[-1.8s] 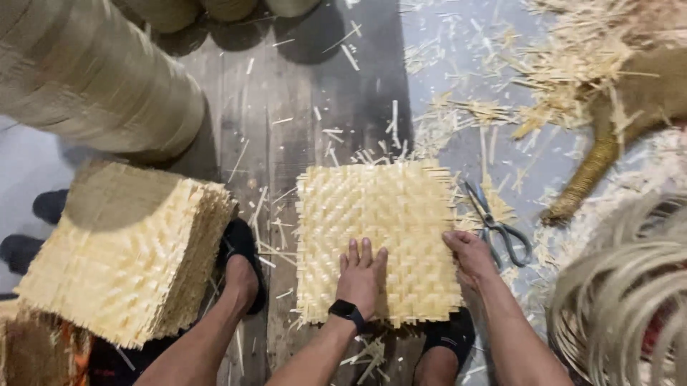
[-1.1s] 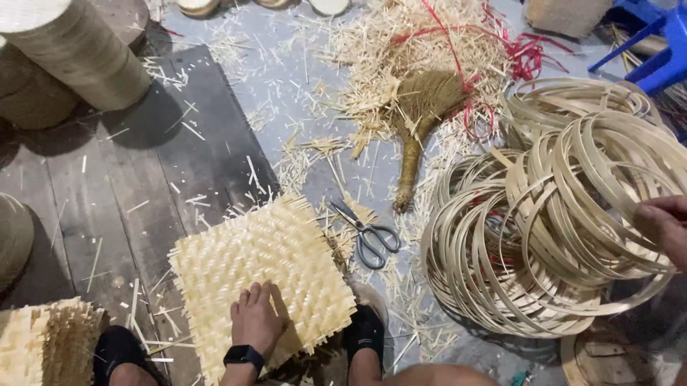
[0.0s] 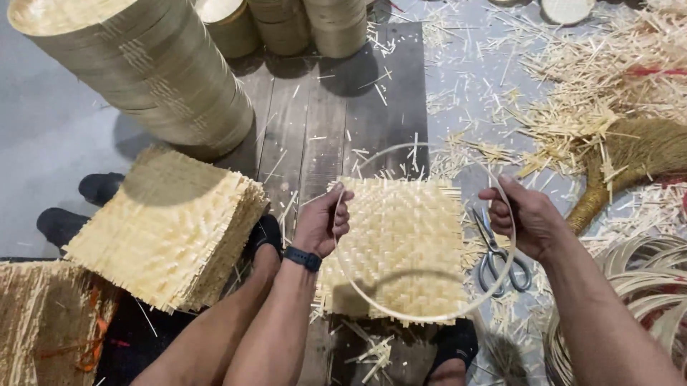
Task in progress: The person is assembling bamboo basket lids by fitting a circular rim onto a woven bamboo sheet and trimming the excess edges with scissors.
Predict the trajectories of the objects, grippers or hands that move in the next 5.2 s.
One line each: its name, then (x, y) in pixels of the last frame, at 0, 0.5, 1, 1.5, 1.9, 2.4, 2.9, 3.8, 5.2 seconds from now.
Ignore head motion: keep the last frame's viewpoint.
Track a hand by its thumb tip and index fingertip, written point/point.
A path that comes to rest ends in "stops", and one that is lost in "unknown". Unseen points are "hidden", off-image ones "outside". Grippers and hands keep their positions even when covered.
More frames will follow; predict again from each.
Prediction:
circular bamboo rim: (426, 233) (424, 226) (396, 210) (413, 234) (395, 230) (387, 241) (385, 246) (386, 248) (391, 250)
left hand: (336, 188)/(347, 195) (334, 199)/(348, 219) (322, 197)/(333, 218) (320, 197)/(330, 200) (314, 212)/(320, 219) (317, 228)/(317, 225) (325, 246)/(321, 237) (327, 249)/(322, 243) (394, 186)/(386, 198)
right hand: (505, 176)/(485, 198) (508, 187)/(510, 219) (483, 199)/(480, 192) (496, 200)/(474, 208) (474, 219)/(468, 208) (448, 240)/(452, 230) (441, 247)/(449, 240) (443, 252)/(449, 246) (412, 191)/(413, 199)

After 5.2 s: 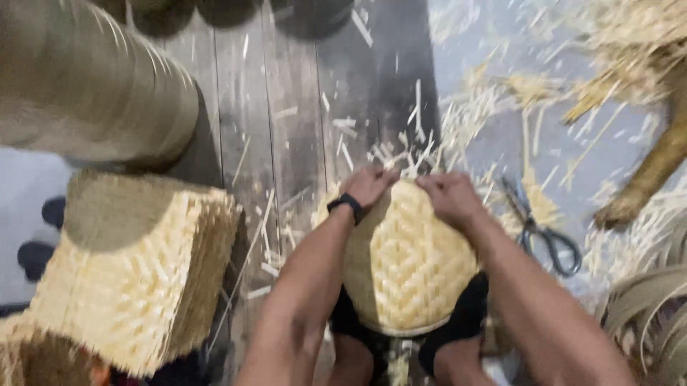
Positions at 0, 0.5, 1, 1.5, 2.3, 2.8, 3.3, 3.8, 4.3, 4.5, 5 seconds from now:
woven bamboo sheet: (401, 257) (404, 249) (400, 254) (395, 258) (401, 262) (392, 253) (392, 253) (411, 249) (421, 257) (420, 254) (411, 257)
circular bamboo rim: (401, 257) (403, 249) (400, 257) (396, 259) (401, 263) (391, 255) (391, 255) (411, 249) (421, 255) (421, 253) (410, 257)
metal scissors: (534, 227) (534, 227) (534, 227) (534, 227) (534, 227) (534, 227) (534, 227) (534, 227) (534, 227) (537, 215) (527, 276)
left hand: (398, 173)/(391, 183) (400, 164)/(383, 181) (328, 185)/(321, 176) (320, 206)/(330, 227) (312, 227)/(325, 241) (278, 214)/(279, 211) unknown
right hand: (421, 183)/(425, 191) (459, 183)/(460, 204) (344, 175)/(361, 184) (324, 199)/(370, 205) (317, 226)/(336, 215) (548, 309)/(557, 292) (487, 270)/(487, 259) (489, 226)/(479, 225) (512, 249)/(494, 239) (530, 252)/(558, 237) (511, 281)/(526, 275)

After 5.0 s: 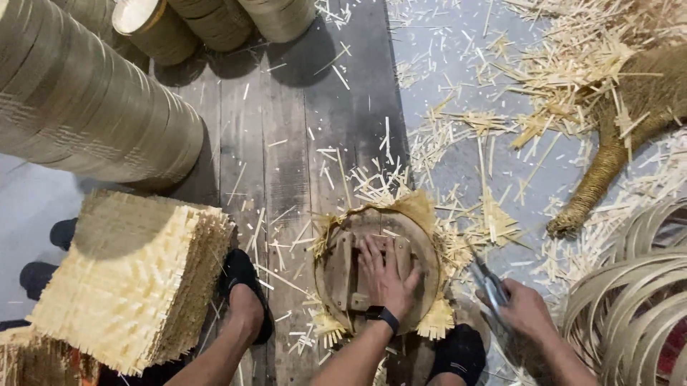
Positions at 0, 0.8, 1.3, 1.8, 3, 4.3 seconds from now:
woven bamboo sheet: (380, 270) (381, 275) (380, 282) (380, 283) (381, 282) (368, 278)
circular bamboo rim: (379, 270) (380, 275) (380, 281) (380, 282) (381, 282) (368, 278)
metal scissors: (494, 292) (448, 250) (457, 252) (462, 253) (440, 239) (446, 250)
left hand: (419, 265)/(386, 232) (412, 288)/(395, 243) (405, 305)/(408, 257) (407, 308)/(403, 262) (398, 319)/(390, 267) (407, 292)/(376, 241)
right hand: (480, 298)/(497, 293) (453, 268)/(472, 261) (463, 263)/(479, 259) (473, 269)/(481, 255) (449, 253)/(465, 249) (454, 262)/(463, 249)

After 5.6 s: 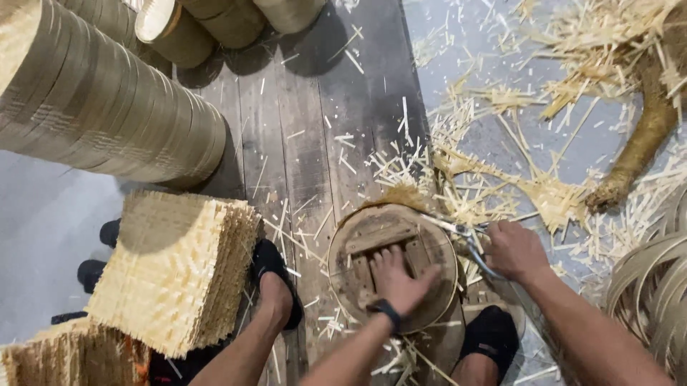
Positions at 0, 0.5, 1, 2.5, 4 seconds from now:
metal scissors: (466, 231) (474, 237) (474, 235) (483, 205) (503, 231)
left hand: (434, 279)/(401, 246) (428, 298)/(405, 253) (416, 314)/(412, 263) (408, 320)/(407, 281) (427, 228)/(420, 224)
right hand: (482, 246)/(493, 233) (479, 252)/(501, 244) (484, 248)/(496, 236) (486, 226)/(508, 228) (448, 270)/(453, 274)

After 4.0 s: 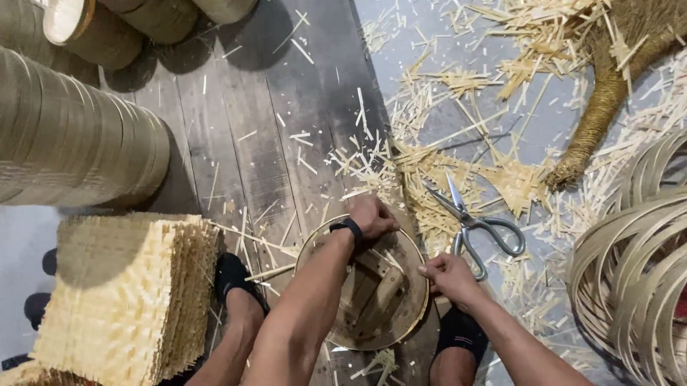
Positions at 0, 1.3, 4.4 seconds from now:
circular bamboo rim: (362, 282) (368, 279) (393, 270)
round wooden mold: (364, 283) (355, 290) outside
left hand: (395, 229)/(389, 224) (308, 282)/(311, 286) (383, 346)/(392, 324)
right hand: (420, 269)/(426, 272) (430, 291)/(435, 284) unknown

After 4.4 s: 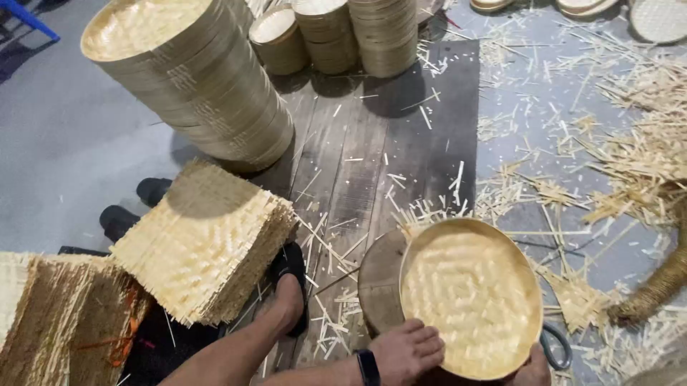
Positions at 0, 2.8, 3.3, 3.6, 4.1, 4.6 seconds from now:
woven bamboo sheet: (470, 299) (156, 8) stops
circular bamboo rim: (470, 299) (156, 7) stops
woven bamboo sheet: (193, 240) (222, 231) (212, 212) (205, 189) (434, 299) (430, 281)
left hand: (422, 369)/(438, 352) (265, 254)/(241, 236) (225, 224)/(226, 224) (216, 190)/(213, 203) (415, 357)/(415, 348) (367, 268)/(353, 270)

